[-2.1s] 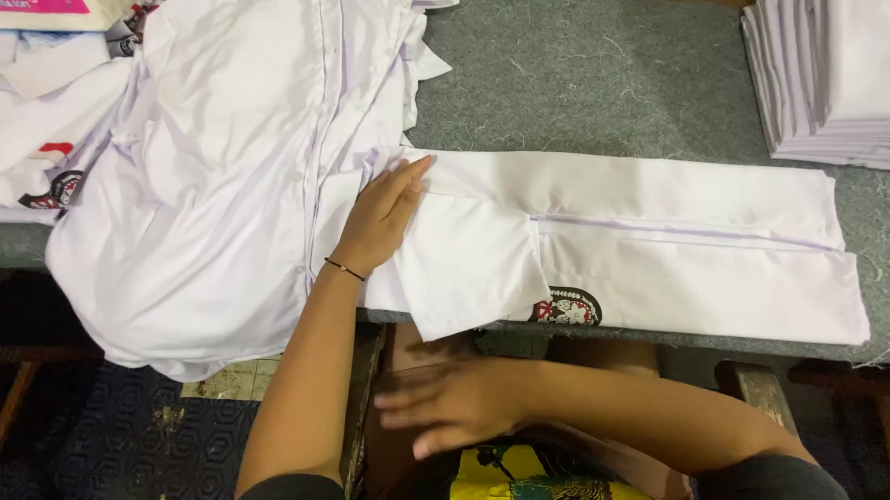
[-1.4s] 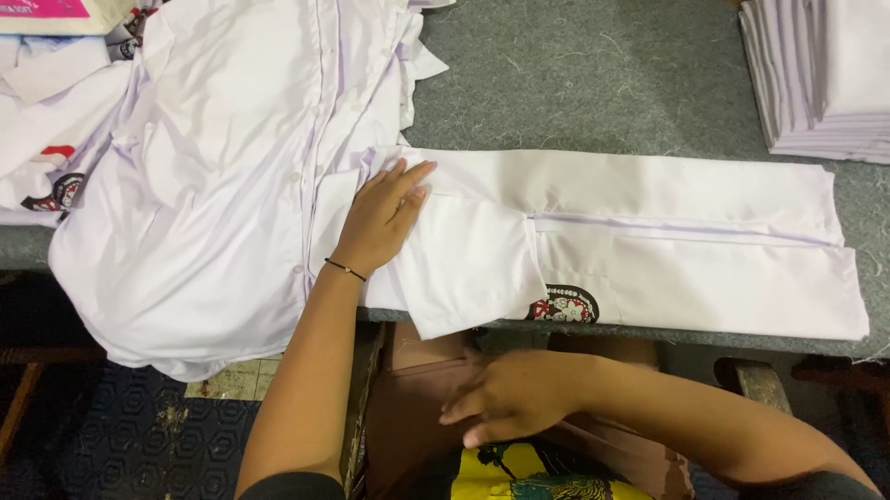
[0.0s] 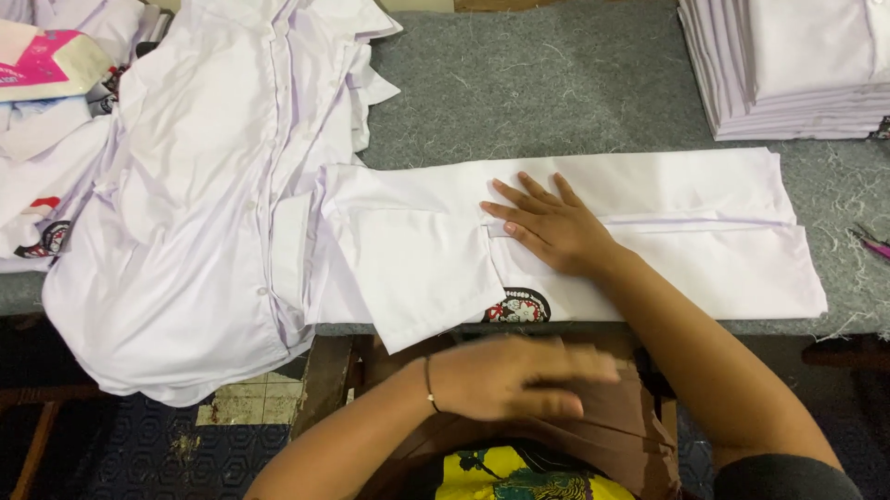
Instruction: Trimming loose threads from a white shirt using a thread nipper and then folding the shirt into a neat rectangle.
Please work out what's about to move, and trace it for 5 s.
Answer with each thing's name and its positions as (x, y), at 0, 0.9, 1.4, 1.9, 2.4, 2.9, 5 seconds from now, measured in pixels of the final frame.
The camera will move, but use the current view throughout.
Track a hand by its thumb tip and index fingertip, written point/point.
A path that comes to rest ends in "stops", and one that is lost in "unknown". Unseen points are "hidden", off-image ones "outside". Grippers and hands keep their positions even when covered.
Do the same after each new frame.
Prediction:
black and pink thread nipper: (873, 244) (873, 244) (873, 244) (873, 244) (873, 244) (873, 244) outside
left hand: (576, 413)/(614, 375) (493, 272)/(507, 246) (517, 302)/(509, 298) (476, 231)/(482, 230) (485, 230)/(484, 228) (483, 238)/(484, 232) (472, 220)/(470, 221)
right hand: (511, 227)/(484, 204) (509, 224)/(496, 208) (509, 224)/(495, 210) (511, 224)/(495, 209) (512, 224)/(496, 209) (513, 225)/(497, 210) outside

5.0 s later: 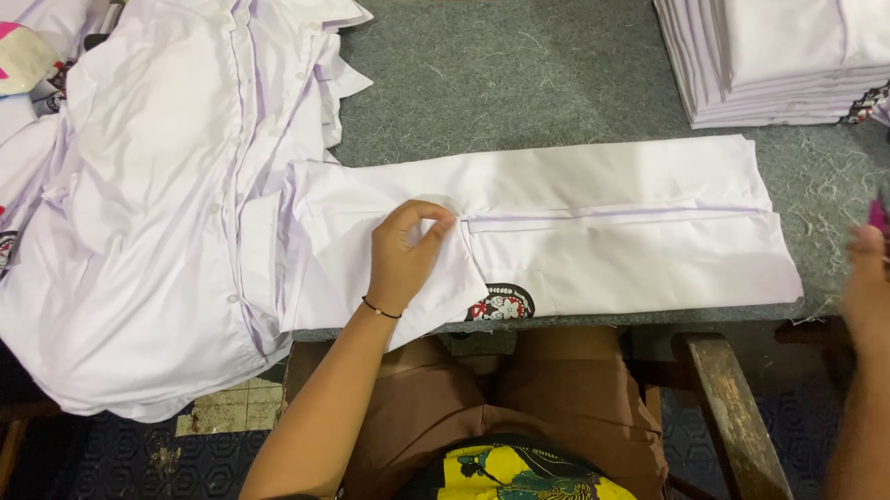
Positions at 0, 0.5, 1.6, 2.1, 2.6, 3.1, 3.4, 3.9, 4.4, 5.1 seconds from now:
black and pink thread nipper: (877, 217) (564, 224) (472, 197) (463, 216) (480, 192) (472, 213) (471, 214) (472, 214) (472, 206) (476, 194)
left hand: (450, 218)/(449, 220) (469, 265)/(451, 235) (440, 246)/(433, 210) (447, 244)/(437, 213) (445, 237)/(441, 230) (444, 236)/(439, 232) (444, 235)/(439, 232) (443, 235)/(440, 232) (444, 235)/(439, 232) (454, 248)/(454, 263)
right hand: (862, 220)/(861, 206) (556, 239)/(557, 216) (459, 213)/(460, 211) (457, 228)/(451, 220) (466, 208)/(465, 187) (469, 226)/(461, 212) (468, 226)/(458, 214) (467, 226)/(458, 215) (466, 219)/(460, 205) (473, 200)/(468, 192)

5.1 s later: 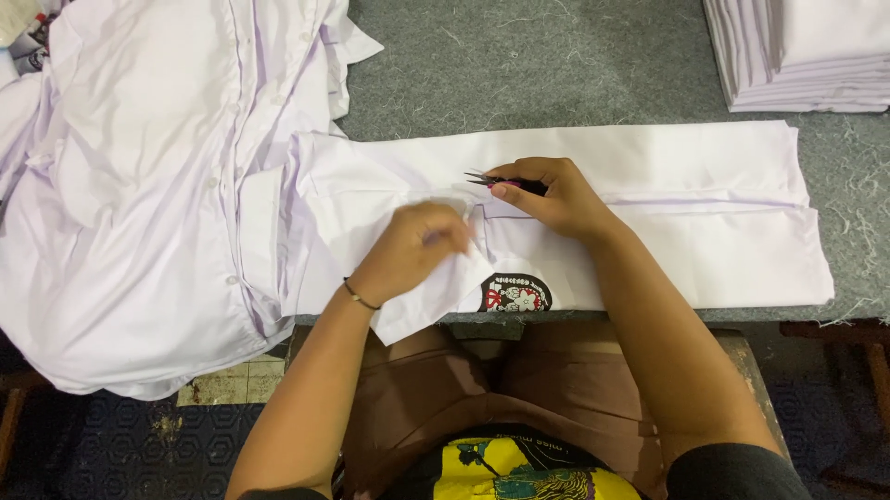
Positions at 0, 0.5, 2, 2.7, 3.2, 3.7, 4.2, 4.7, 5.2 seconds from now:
black and pink thread nipper: (506, 183) (508, 180) (501, 207) (506, 195) (527, 156) (540, 85) (552, 86) stops
left hand: (473, 238)/(471, 253) (474, 229)/(475, 214) (456, 228)/(453, 223) (457, 224)/(453, 220) (539, 359)/(507, 273) (492, 291)/(507, 246) (410, 213)/(407, 171) (349, 281)/(338, 231) (356, 324)/(367, 291)
right hand: (493, 185)/(487, 175) (496, 180)/(489, 173) (490, 214)/(478, 203) (487, 200)/(480, 186) (508, 153)/(507, 143) (546, 93)/(542, 69) (409, 267)/(412, 209) (501, 314)/(494, 268) (496, 272)/(471, 263)

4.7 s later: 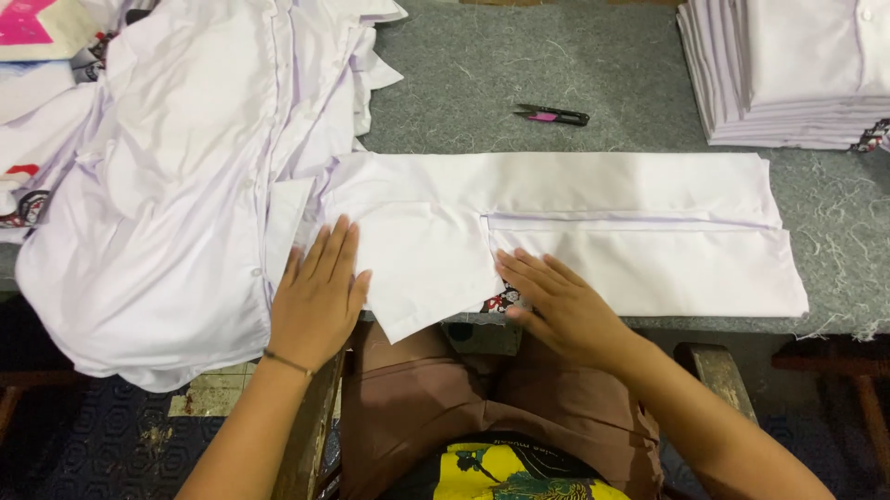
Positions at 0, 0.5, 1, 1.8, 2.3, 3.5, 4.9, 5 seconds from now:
white shirt with black crest patch: (526, 233) (521, 236) (527, 237) (529, 239) (529, 239) (524, 237) (602, 239) (602, 239)
left hand: (366, 275)/(358, 230) (369, 316)/(381, 285) (365, 252)/(359, 261) (425, 254)/(420, 214) (389, 251)/(379, 211) (387, 251)/(381, 212) (433, 198)/(400, 167) (416, 182)/(382, 159)
right hand: (504, 311)/(498, 269) (500, 273)/(478, 263) (489, 229)/(485, 216) (437, 273)/(435, 227) (583, 252)/(596, 206) (763, 207)/(783, 228) (522, 305)/(522, 251) (532, 304)/(531, 253)

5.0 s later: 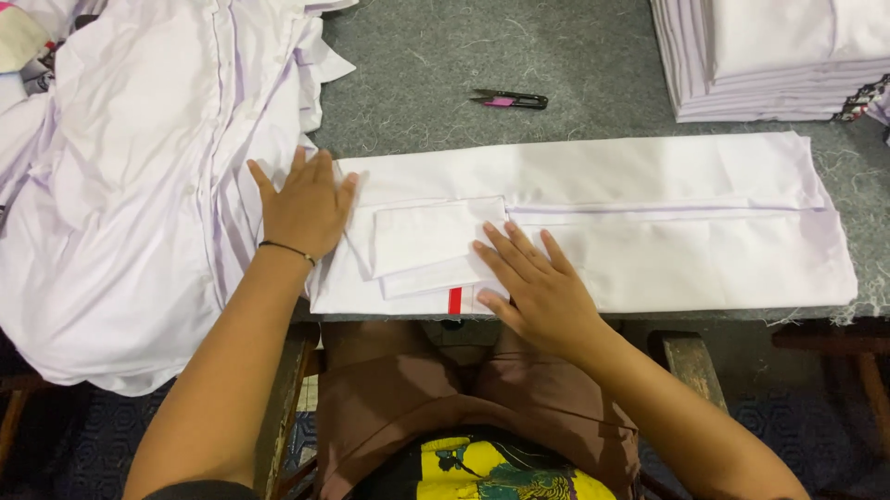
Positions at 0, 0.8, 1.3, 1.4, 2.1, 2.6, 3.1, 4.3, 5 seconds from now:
left hand: (360, 176)/(329, 154) (390, 232)/(367, 209) (377, 196)/(371, 200) (378, 186)/(373, 192) (420, 190)/(414, 164) (441, 212)/(412, 176) (441, 215)/(415, 173) stops
right hand: (481, 297)/(479, 245) (495, 224)/(504, 199) (510, 190)/(516, 186) (510, 186)/(514, 180) (464, 203)/(462, 176) (503, 225)/(516, 177) (757, 200)/(780, 168) (818, 176)/(837, 218) (824, 166)/(842, 198)

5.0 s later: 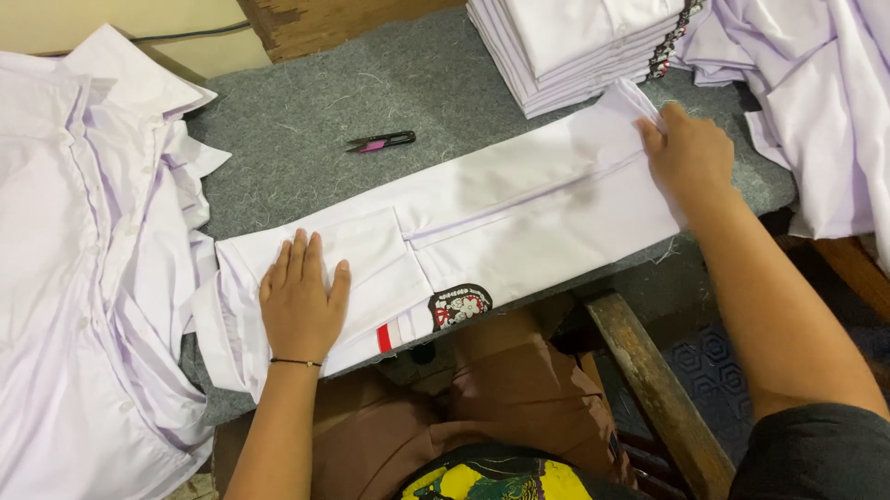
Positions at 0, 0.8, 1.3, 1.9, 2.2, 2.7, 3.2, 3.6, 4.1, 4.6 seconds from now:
white shirt with black crest patch: (453, 239) (447, 248) (446, 246) (443, 241) (443, 245) (436, 247) stops
left hand: (341, 267)/(314, 236) (343, 266)/(317, 242) (383, 240)/(370, 200) (561, 103)/(509, 135) (551, 141)/(520, 145) (546, 141)/(525, 136) (500, 153)/(474, 156) (515, 179)/(511, 169) (518, 218)/(511, 210) (513, 203)/(506, 202)
right hand: (640, 121)/(665, 140) (504, 214)/(495, 199) (495, 264)/(503, 222) (502, 275)/(508, 241) (507, 273)/(510, 240) (508, 275)/(509, 243) (517, 278)/(512, 240) (549, 245)/(545, 228) (552, 230)/(548, 219) (558, 222)/(560, 197)

